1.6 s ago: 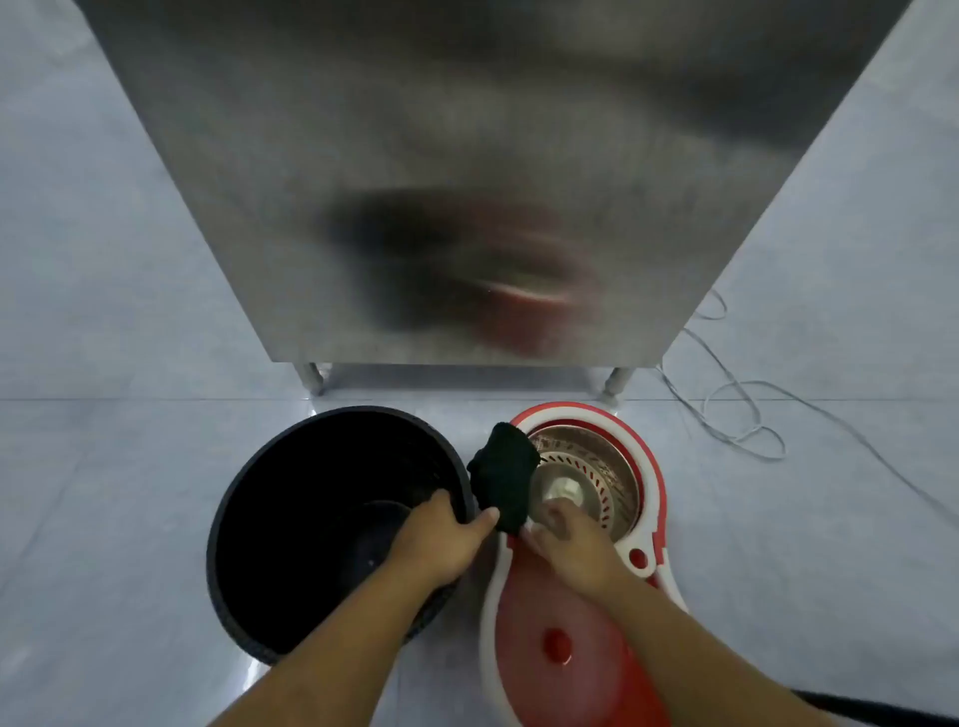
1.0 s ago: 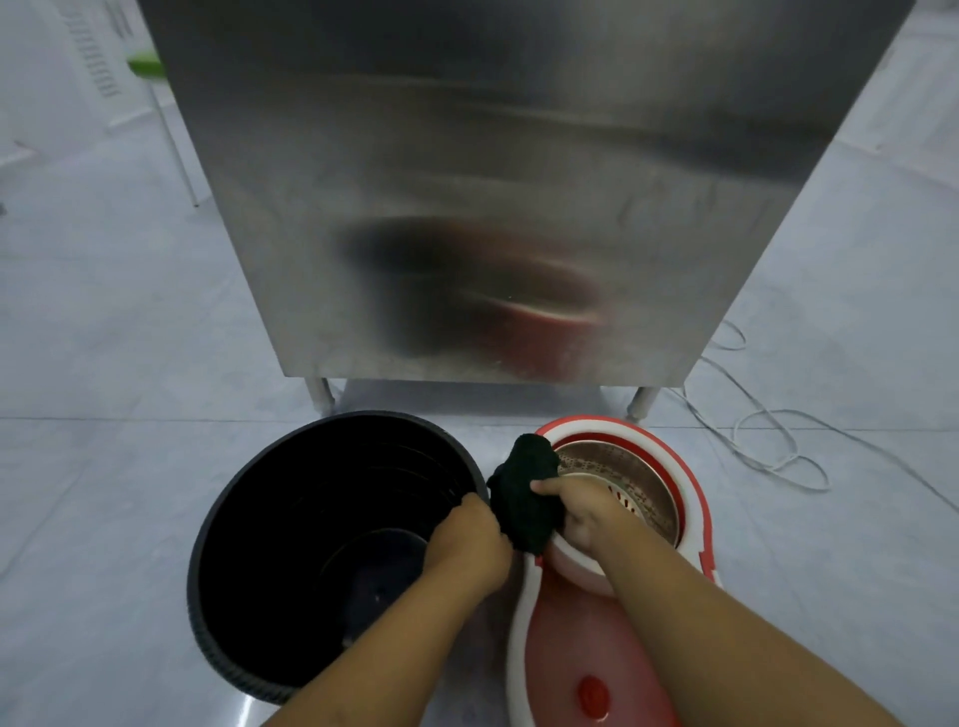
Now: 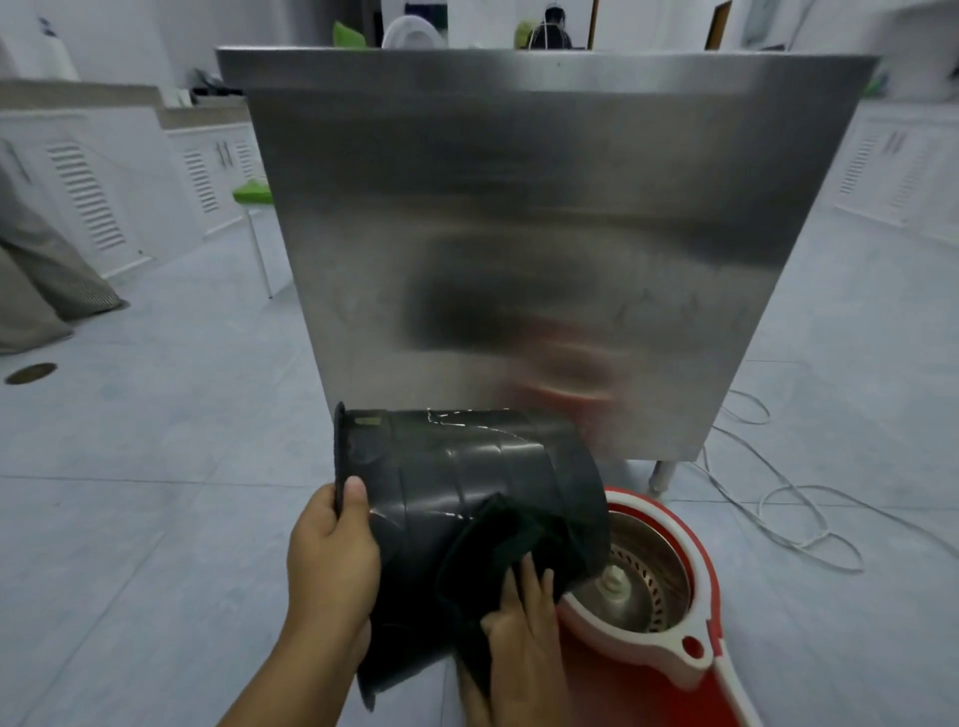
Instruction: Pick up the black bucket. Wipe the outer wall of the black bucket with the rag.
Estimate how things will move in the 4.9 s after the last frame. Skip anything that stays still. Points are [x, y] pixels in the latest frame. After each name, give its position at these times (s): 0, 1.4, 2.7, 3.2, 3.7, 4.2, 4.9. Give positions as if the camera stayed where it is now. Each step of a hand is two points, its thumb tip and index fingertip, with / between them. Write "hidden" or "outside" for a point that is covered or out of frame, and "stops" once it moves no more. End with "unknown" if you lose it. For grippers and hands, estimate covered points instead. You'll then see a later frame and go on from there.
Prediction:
black plastic bucket: [457, 525] [514, 506] [495, 525] [477, 525] [520, 537] [497, 528] [495, 492]
dark green rag: [494, 562] [662, 493] [522, 533] [569, 500] [539, 487] [642, 528] [641, 530]
left hand: [352, 474]/[384, 480] [435, 502]/[463, 518] [394, 481]/[435, 496] [374, 481]/[413, 495] [416, 487]/[457, 505] [471, 541]/[470, 528] [407, 486]/[433, 506]
right hand: [448, 636]/[452, 617] [652, 492]/[657, 488] [468, 615]/[481, 594] [529, 562]/[560, 493] [500, 551]/[521, 486] [649, 507]/[646, 503] [632, 511]/[632, 490]

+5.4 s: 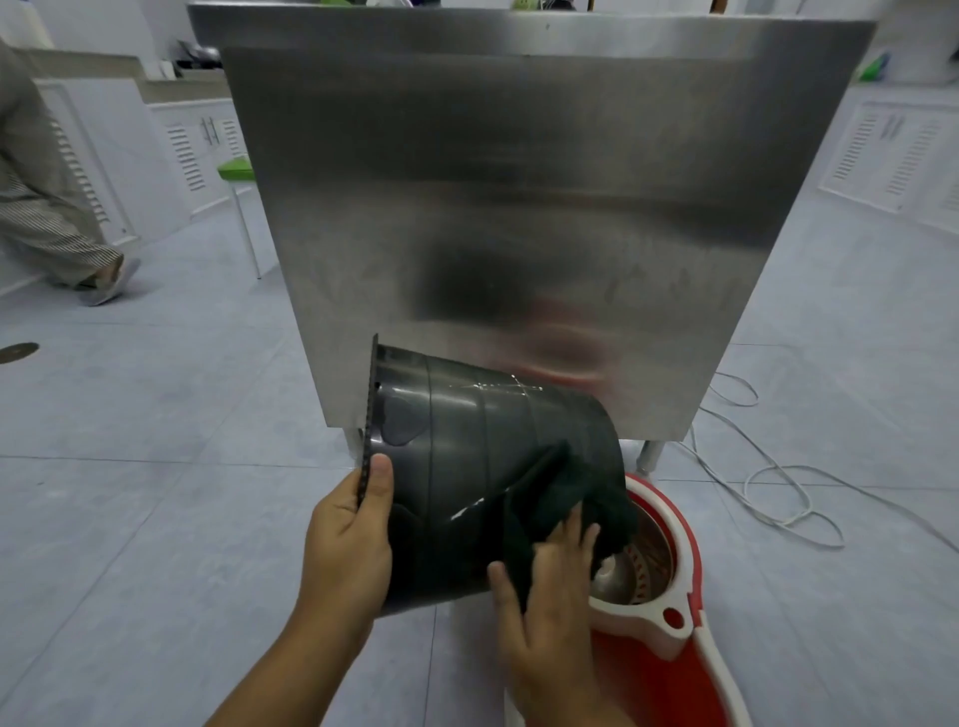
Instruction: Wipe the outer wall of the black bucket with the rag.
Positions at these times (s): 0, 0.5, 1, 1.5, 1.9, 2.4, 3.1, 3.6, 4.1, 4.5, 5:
black plastic bucket: [487, 472] [487, 476] [481, 465] [479, 465] [461, 505] [473, 452] [467, 482] [458, 487] [461, 488] [458, 473] [442, 477]
dark green rag: [557, 507] [583, 450] [483, 516] [612, 485] [600, 516] [616, 515] [480, 517] [550, 503] [577, 462] [603, 513] [580, 534]
left hand: [385, 449]/[423, 482] [409, 468]/[447, 486] [387, 454]/[429, 473] [403, 477]/[436, 495] [431, 496]/[423, 495] [402, 481]/[418, 489] [384, 467]/[428, 489] [348, 448]/[402, 467] [378, 460]/[425, 470] [400, 475]/[417, 474] [379, 472]/[391, 493]
right hand: [493, 566]/[518, 501] [549, 484]/[577, 436] [431, 591]/[449, 521] [614, 465]/[621, 456] [615, 485]/[601, 470] [629, 482]/[615, 465] [427, 578]/[438, 514] [484, 553]/[524, 485] [544, 489]/[575, 440] [615, 483]/[609, 474] [590, 497]/[578, 497]

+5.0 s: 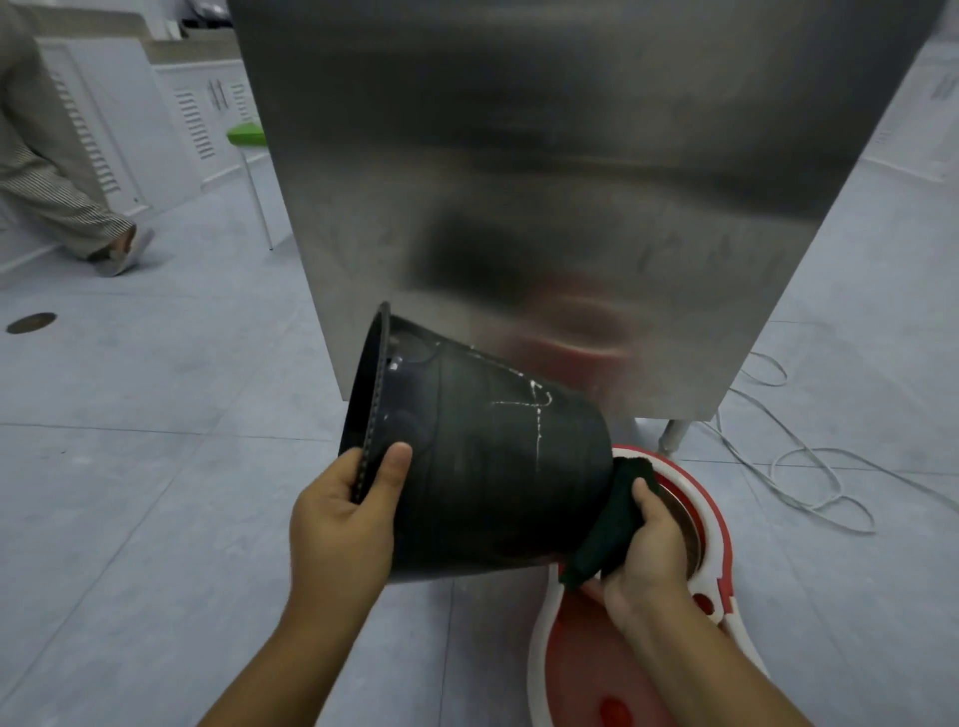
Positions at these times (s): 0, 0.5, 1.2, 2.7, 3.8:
black plastic bucket: [472, 457] [494, 471] [514, 455] [481, 476] [471, 417]
dark green rag: [611, 517] [611, 517] [564, 426] [513, 480] [646, 498]
left hand: [405, 451]/[416, 473] [394, 447]/[427, 483] [467, 474]/[464, 522] [375, 432]/[419, 477] [443, 505]/[442, 520]
right hand: [624, 480]/[608, 478] [622, 487]/[631, 471] [512, 482]/[513, 423] [474, 546]/[476, 515] [664, 462]/[636, 459]

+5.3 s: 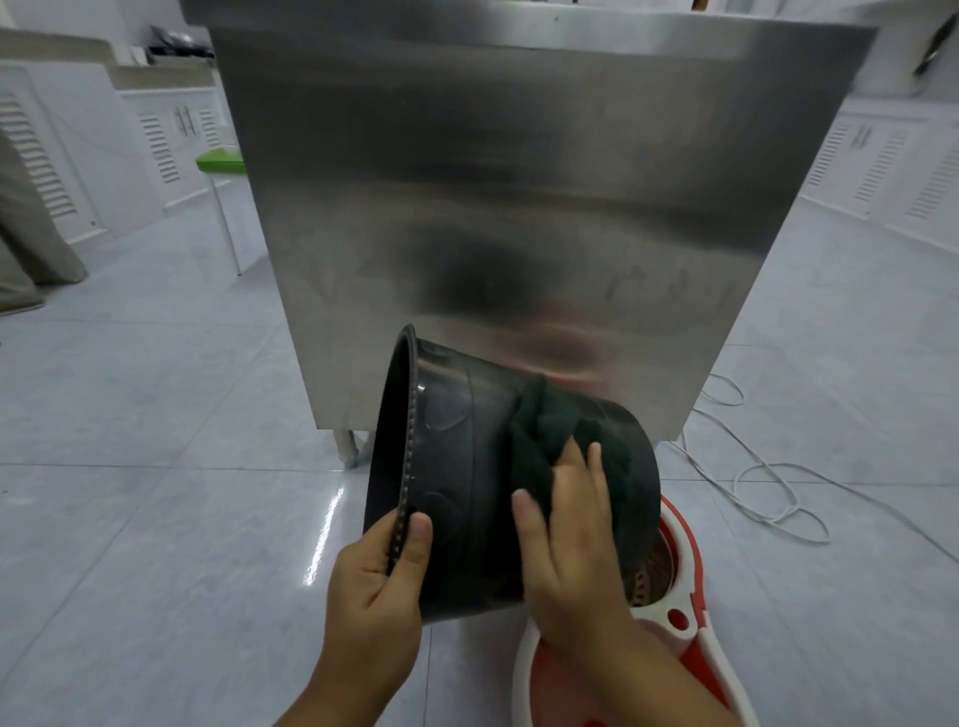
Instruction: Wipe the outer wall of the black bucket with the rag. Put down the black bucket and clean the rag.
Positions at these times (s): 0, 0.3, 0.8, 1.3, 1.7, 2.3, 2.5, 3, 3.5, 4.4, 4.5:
black plastic bucket: [502, 480] [475, 472] [474, 468] [481, 470] [479, 463] [447, 464] [448, 474] [395, 507] [344, 534] [367, 541] [367, 544]
dark green rag: [554, 442] [616, 478] [634, 514] [622, 504] [534, 482] [551, 504] [495, 510] [555, 544] [584, 538] stops
left hand: [419, 521]/[452, 515] [401, 515]/[433, 517] [470, 583]/[455, 534] [405, 500]/[427, 480] [432, 516]/[456, 495] [403, 490]/[430, 483] [414, 493]/[438, 483] [425, 517]/[431, 506] [427, 555]/[425, 536] [453, 609]/[441, 569] [464, 584]/[441, 532]
right hand: [525, 485]/[526, 443] [616, 458]/[615, 442] [650, 479]/[625, 478] [594, 504]/[624, 472] [478, 536]/[499, 464] [495, 551]/[510, 493] [446, 574]/[461, 497] [578, 499]/[554, 501] [608, 501]/[585, 492] [617, 501]/[593, 498] [617, 501]/[591, 498]

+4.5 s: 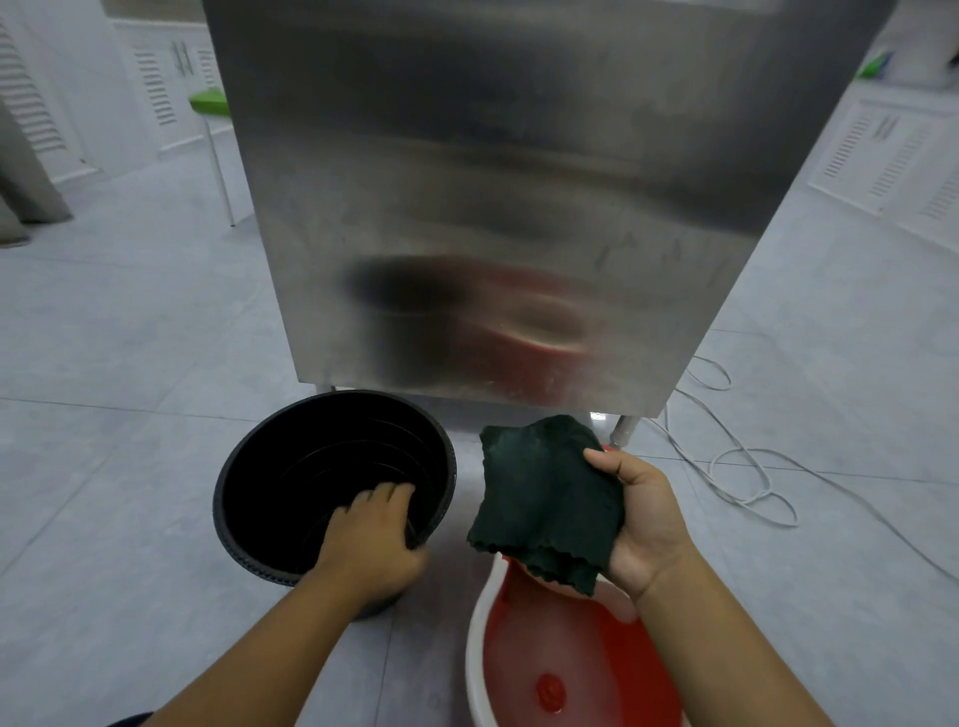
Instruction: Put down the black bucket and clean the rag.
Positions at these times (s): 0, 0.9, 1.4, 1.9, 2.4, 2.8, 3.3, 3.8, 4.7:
dark green rag: [547, 498] [488, 502] [490, 506] [502, 484] [522, 484] [520, 489] [514, 495] [506, 494] [506, 484]
left hand: [426, 534]/[409, 484] [475, 452]/[470, 413] [461, 460]/[476, 418] [479, 466]/[488, 429] [503, 486]/[506, 459] [488, 501]/[487, 442] [490, 523]/[478, 459] [484, 522]/[474, 478] [512, 514]/[509, 468]
right hand: [579, 459]/[552, 454] [535, 472]/[498, 473] [532, 481]/[522, 454] [551, 473]/[538, 453] [554, 499]/[548, 442] [546, 493]/[546, 451] [545, 512]/[541, 464] [527, 518]/[526, 479] [525, 508]/[528, 471]

